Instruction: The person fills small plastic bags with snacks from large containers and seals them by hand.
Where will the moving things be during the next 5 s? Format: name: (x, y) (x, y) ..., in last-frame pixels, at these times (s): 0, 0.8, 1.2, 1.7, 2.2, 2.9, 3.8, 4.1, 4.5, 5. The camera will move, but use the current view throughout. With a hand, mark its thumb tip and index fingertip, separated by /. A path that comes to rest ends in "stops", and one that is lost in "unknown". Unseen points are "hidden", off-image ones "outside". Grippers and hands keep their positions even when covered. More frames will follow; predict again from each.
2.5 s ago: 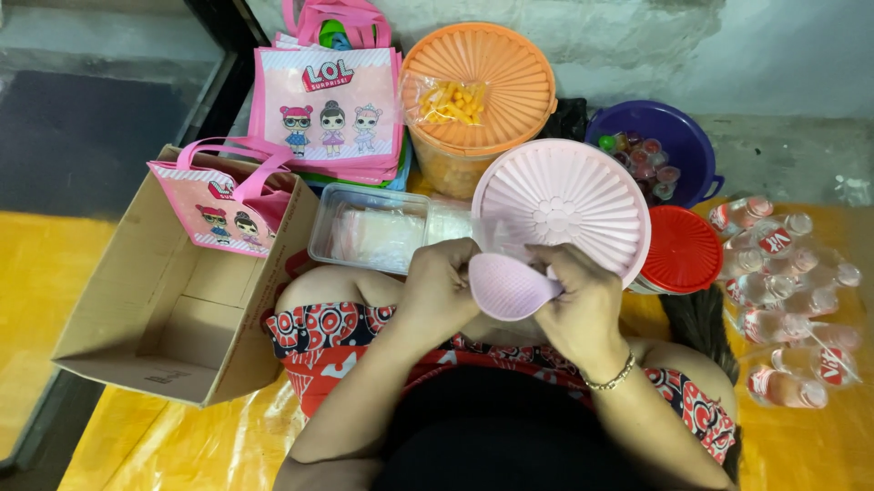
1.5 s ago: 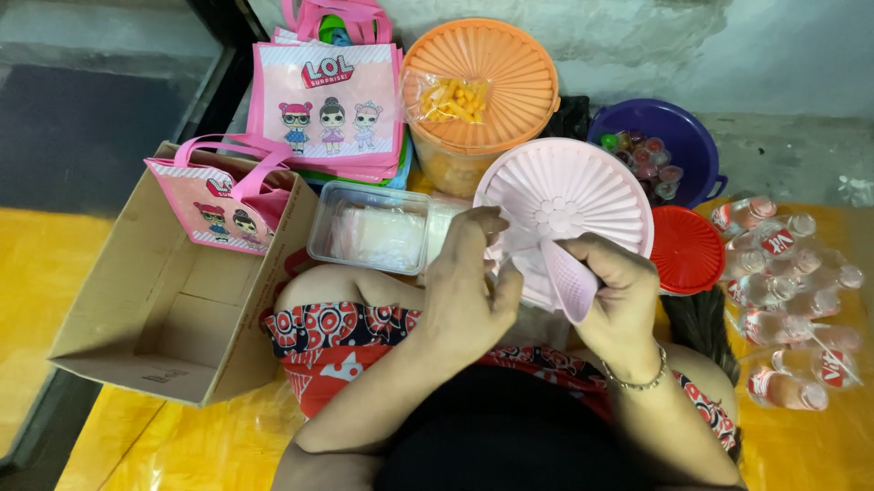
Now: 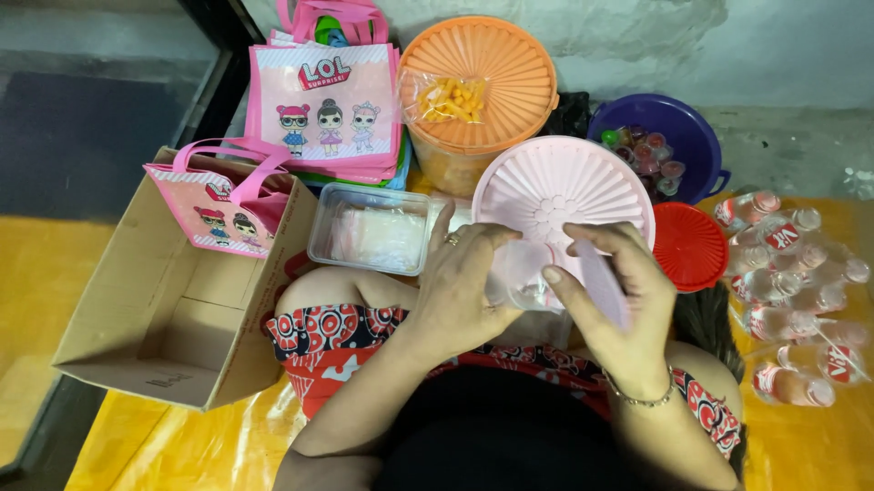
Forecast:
pink plastic rice spoon: (604, 284) (631, 288) (583, 331) (572, 322) (686, 282) (654, 185) (619, 186) (581, 180) (554, 213) (558, 228)
round pink ribbed lid: (563, 215) (563, 215) (565, 218) (569, 216) (646, 158) (643, 149) (673, 157) stops
small clear plastic zip bag: (523, 277) (476, 284) (485, 290) (483, 297) (462, 280) (471, 286) (476, 279) (473, 283) (465, 280) (475, 276)
left hand: (538, 294)/(513, 242) (497, 306)/(488, 260) (499, 317)/(498, 270) (503, 320)/(499, 282) (481, 302)/(472, 263) (493, 301)/(483, 266) (491, 298)/(484, 266) (485, 300)/(478, 265) (480, 299)/(467, 263) (496, 297)/(478, 255)
right hand: (547, 271)/(570, 231) (619, 282)/(643, 261) (605, 337)/(584, 299) (600, 325)/(593, 302) (693, 245)/(705, 239) (666, 193)/(662, 177) (637, 192)/(641, 222) (595, 189)/(595, 186) (545, 214)/(535, 213) (564, 218)/(553, 217)

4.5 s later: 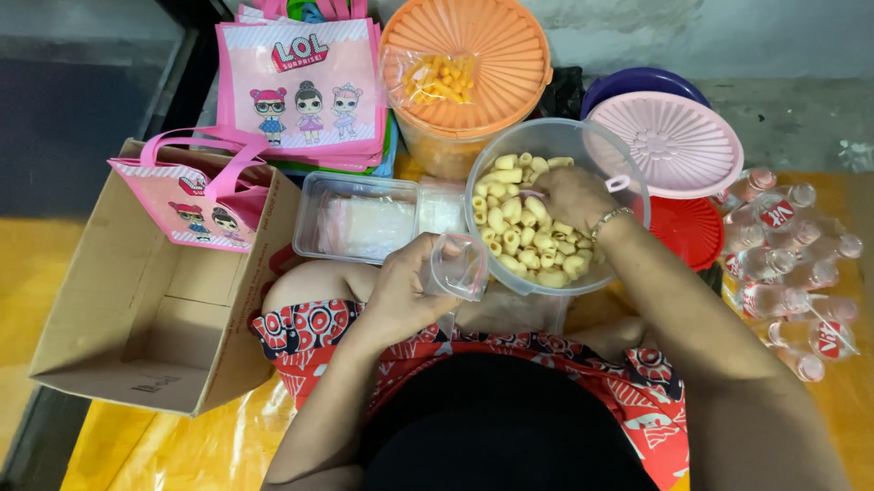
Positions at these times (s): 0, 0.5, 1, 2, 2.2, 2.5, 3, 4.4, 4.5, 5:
pink plastic rice spoon: (546, 195) (550, 211) (578, 195) (622, 185) (623, 181) (627, 157) (648, 148) (651, 165) (644, 174) (595, 201)
small clear plastic zip bag: (456, 271) (466, 268) (503, 242) (585, 202) (586, 200) (583, 194) (585, 188) (576, 229) (580, 233) (549, 246)
left hand: (472, 291)/(457, 254) (489, 290)/(468, 246) (519, 268)/(500, 225) (587, 231)/(561, 189) (595, 230)/(564, 186) (598, 233)/(571, 180) (611, 200)/(571, 169) (558, 232)/(575, 190) (560, 253)/(586, 208) (566, 240)/(572, 211)
right hand: (537, 197)/(526, 195) (557, 201)/(546, 200) (598, 190)/(582, 185) (640, 173)/(625, 162) (636, 173)/(629, 166) (659, 150)/(662, 149) (607, 200)/(622, 129) (672, 176)/(647, 169) (668, 178)/(641, 171) (604, 204)/(595, 190)

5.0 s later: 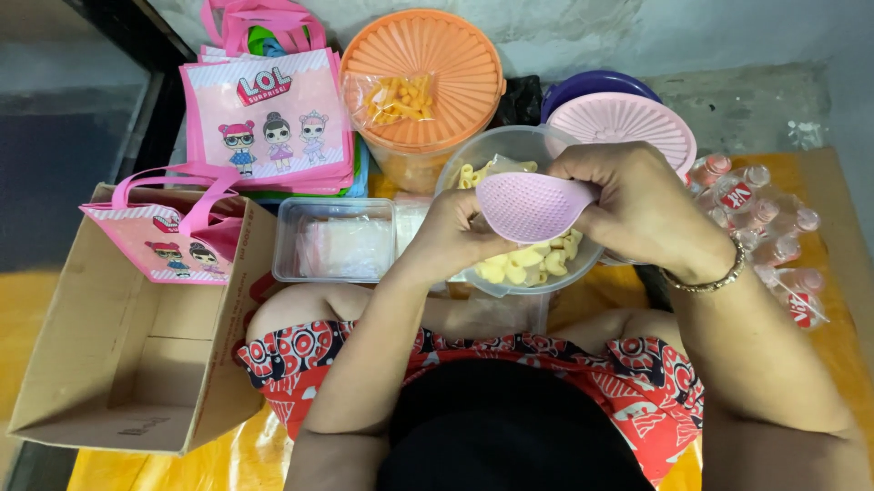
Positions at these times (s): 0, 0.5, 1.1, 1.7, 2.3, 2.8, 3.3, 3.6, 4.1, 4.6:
pink plastic rice spoon: (546, 205) (540, 197) (559, 185) (511, 173) (514, 199) (542, 188) (641, 151) (593, 174) (562, 163) (541, 153)
small clear plastic zip bag: (511, 251) (475, 218) (475, 213) (435, 236) (433, 233) (462, 214) (515, 180) (522, 194) (537, 203) (522, 203)
left hand: (527, 244)/(530, 216) (513, 245)/(474, 146) (487, 244)/(450, 199) (462, 264)/(421, 203) (453, 264)/(419, 201) (471, 245)/(434, 166) (529, 203)/(507, 145) (535, 220)/(518, 167) (544, 226)/(518, 178) (540, 221)/(506, 179)
right hand: (555, 207)/(545, 195) (549, 207)/(536, 187) (558, 233)/(550, 174) (533, 175)/(529, 173) (529, 194)/(517, 190) (559, 181)/(542, 178) (679, 133)/(651, 140) (626, 156)/(613, 168) (588, 169)/(585, 173) (564, 139)/(565, 153)

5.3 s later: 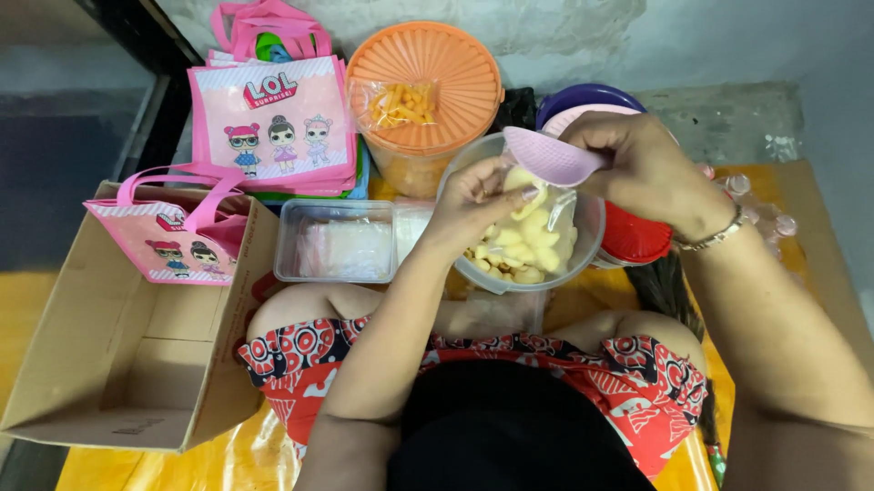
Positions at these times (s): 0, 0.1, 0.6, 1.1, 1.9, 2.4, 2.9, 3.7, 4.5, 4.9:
pink plastic rice spoon: (563, 160) (566, 167) (572, 163) (565, 191) (561, 207) (558, 203) (570, 200) (565, 217) (541, 247) (543, 240)
small clear plastic zip bag: (533, 222) (533, 225) (551, 230) (536, 252) (550, 262) (544, 252) (533, 251) (520, 259) (510, 280) (511, 276)
left hand: (538, 194)/(527, 162) (537, 195)/(528, 169) (550, 230)/(551, 190) (544, 213)/(547, 188) (533, 280)/(544, 232) (536, 257)/(527, 229) (540, 262)/(546, 231) (535, 269)/(540, 217) (526, 260)/(545, 221) (521, 262)/(536, 196)
right hand: (563, 181)/(557, 167) (567, 188)/(567, 176) (581, 193)/(557, 169) (570, 221)/(554, 201) (557, 233)/(558, 217) (561, 216)/(558, 197) (549, 221)/(540, 187) (558, 220)/(563, 209) (541, 262)/(524, 231) (537, 256)/(524, 228)

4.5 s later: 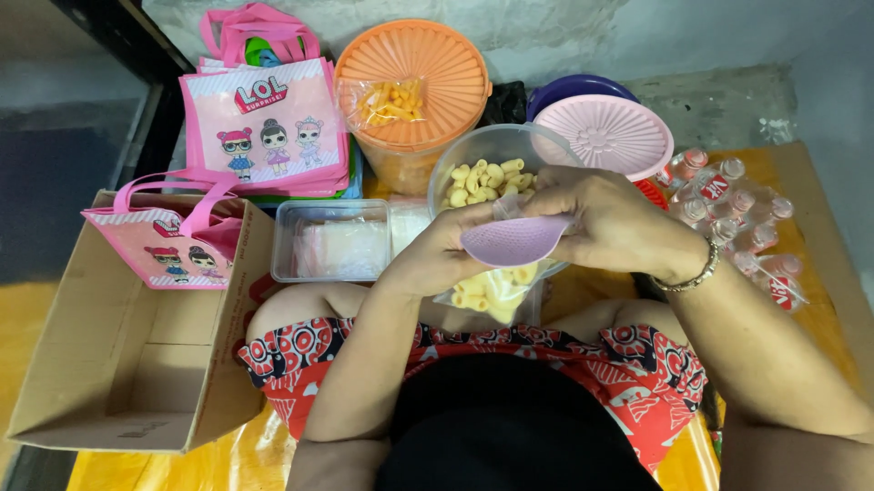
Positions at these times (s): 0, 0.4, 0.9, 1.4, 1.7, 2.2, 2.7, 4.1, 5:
pink plastic rice spoon: (527, 239) (529, 232) (530, 194) (533, 190) (552, 164) (538, 167) (567, 191) (544, 167) (491, 209)
small clear plastic zip bag: (497, 273) (499, 269) (499, 230) (494, 224) (504, 212) (535, 198) (494, 216) (409, 291) (394, 239)
left hand: (513, 252)/(529, 213) (509, 255)/(520, 188) (485, 240)/(501, 212) (497, 233)/(508, 188) (486, 198)/(501, 145) (454, 215)/(417, 149) (471, 255)/(487, 195) (421, 325)/(424, 301) (421, 256)/(413, 224)
right hand: (528, 254)/(509, 224) (524, 248)/(510, 221) (532, 212)/(519, 191) (544, 208)/(526, 191) (574, 178)/(549, 176) (577, 171)/(546, 158) (552, 213)/(555, 218) (571, 163)/(583, 200) (507, 188)/(493, 188)

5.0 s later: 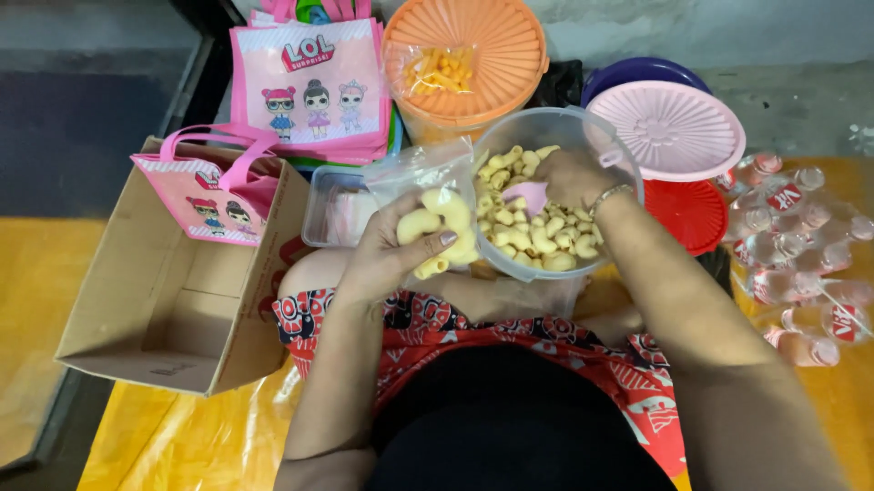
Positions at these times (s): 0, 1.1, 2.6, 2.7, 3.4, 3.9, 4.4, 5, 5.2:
pink plastic rice spoon: (533, 195) (587, 164) (622, 165) (620, 170) (590, 160) (568, 164) (635, 122) (608, 176) (608, 190)
small clear plastic zip bag: (430, 215) (464, 218) (534, 238) (530, 240) (531, 237) (532, 230) (552, 229) (563, 244) (566, 258)
left hand: (455, 237)/(451, 202) (473, 213)/(484, 192) (556, 229)/(562, 211) (557, 226)/(567, 213) (545, 196)/(561, 193) (531, 184)/(549, 171) (559, 180)/(573, 171) (578, 177)/(603, 177) (588, 198)/(618, 198)
right hand: (553, 175)/(537, 173) (620, 159)/(599, 152) (657, 157)/(628, 149) (645, 165)/(620, 157) (632, 149)/(593, 145) (608, 168)/(574, 146) (613, 191)/(634, 143) (583, 216)/(588, 185) (585, 232)/(577, 187)

